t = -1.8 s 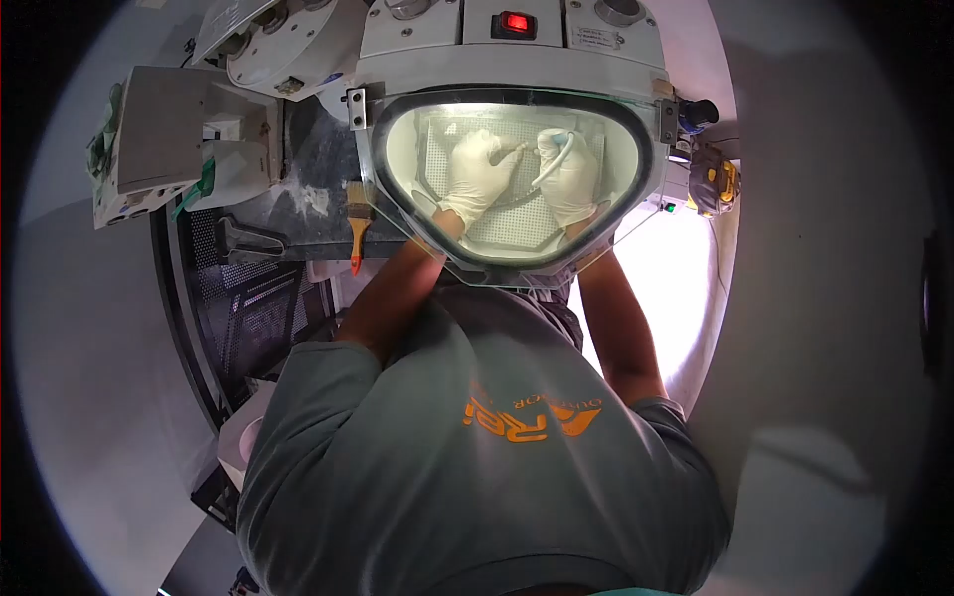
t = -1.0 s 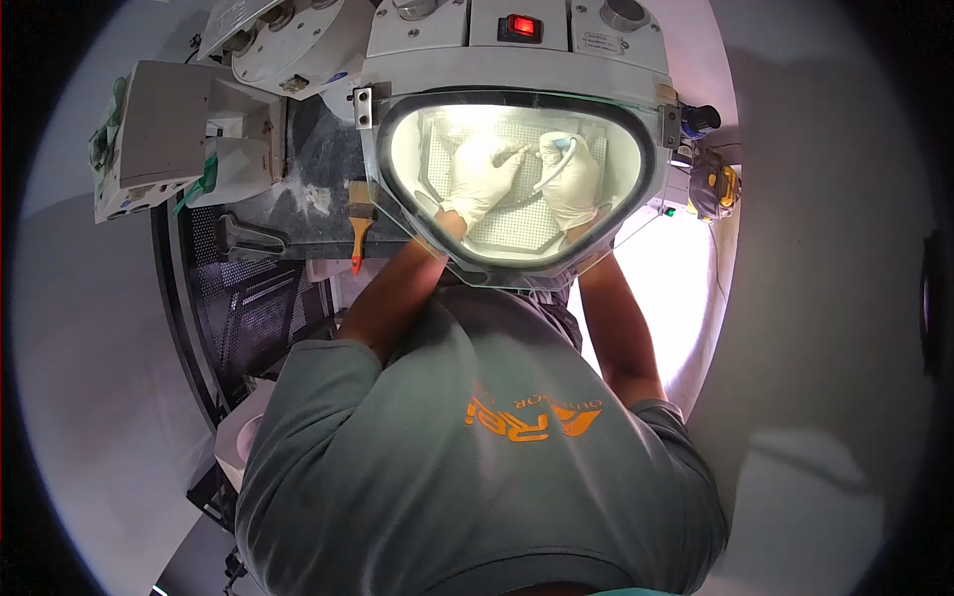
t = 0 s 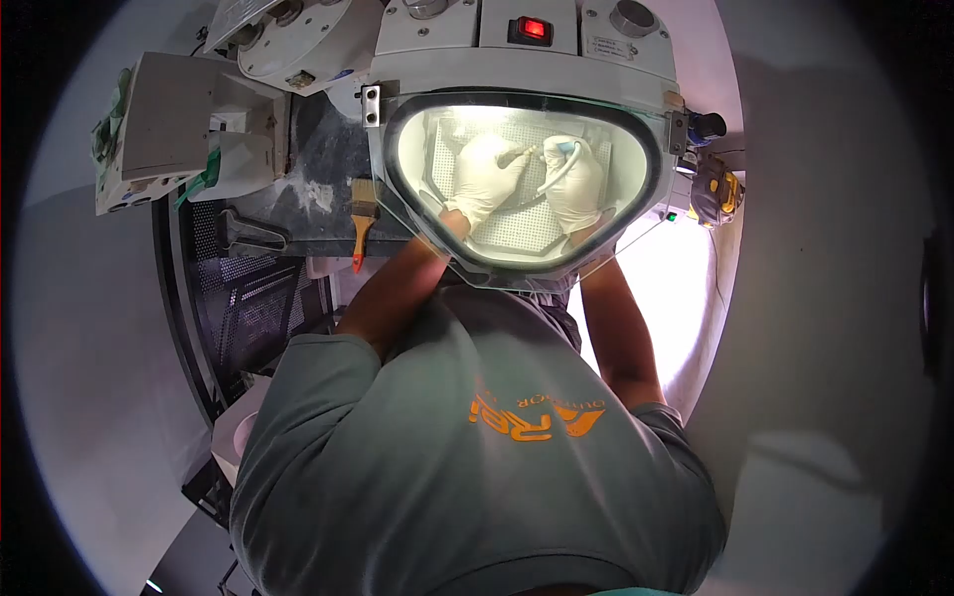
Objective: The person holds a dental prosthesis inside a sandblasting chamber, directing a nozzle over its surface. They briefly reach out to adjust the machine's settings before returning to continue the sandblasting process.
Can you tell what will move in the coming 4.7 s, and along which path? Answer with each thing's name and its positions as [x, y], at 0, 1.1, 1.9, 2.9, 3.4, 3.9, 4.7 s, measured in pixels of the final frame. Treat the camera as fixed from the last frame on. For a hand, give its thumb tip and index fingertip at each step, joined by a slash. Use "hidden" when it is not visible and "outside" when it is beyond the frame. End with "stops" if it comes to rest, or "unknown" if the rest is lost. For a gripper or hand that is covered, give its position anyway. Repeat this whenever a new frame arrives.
blue sandblasting nozzle pen with hose: [563, 148] [565, 148] [570, 145] [566, 147] [571, 147] [570, 146] [583, 141]
right hand: [542, 151]/[550, 148] [543, 148]/[548, 147] [550, 141]/[552, 141] [546, 144]/[548, 145] [549, 146]/[552, 147] [550, 146]/[553, 149] [562, 135]/[559, 143]

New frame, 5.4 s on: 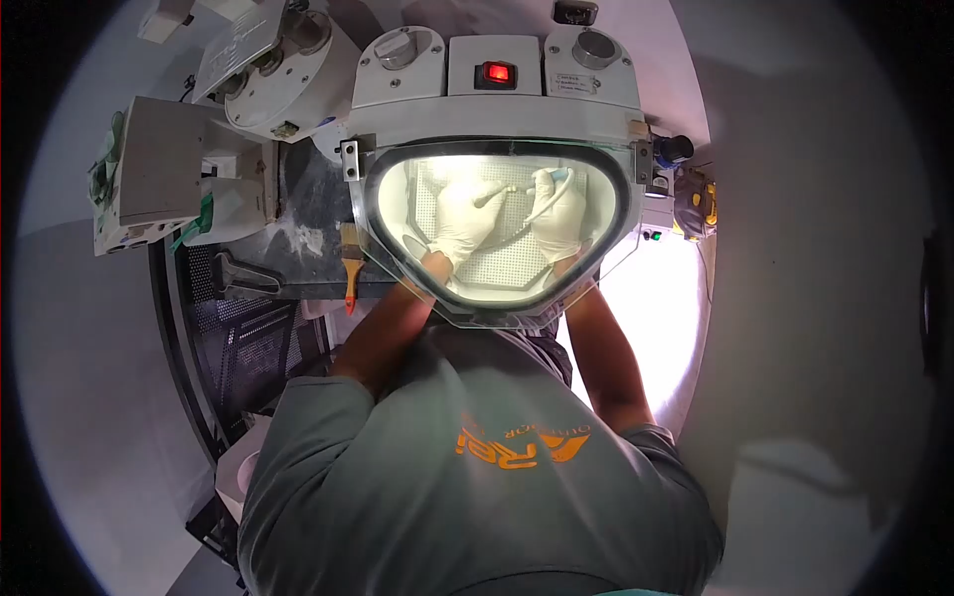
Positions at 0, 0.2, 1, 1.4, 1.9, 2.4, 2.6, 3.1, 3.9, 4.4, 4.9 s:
blue sandblasting nozzle pen with hose: [556, 176] [556, 177] [547, 181] [543, 183] [538, 184] [541, 183] [538, 185] [552, 180] [547, 180] stops
right hand: [537, 173]/[535, 181] [539, 175]/[537, 179] [528, 180]/[531, 182] stops

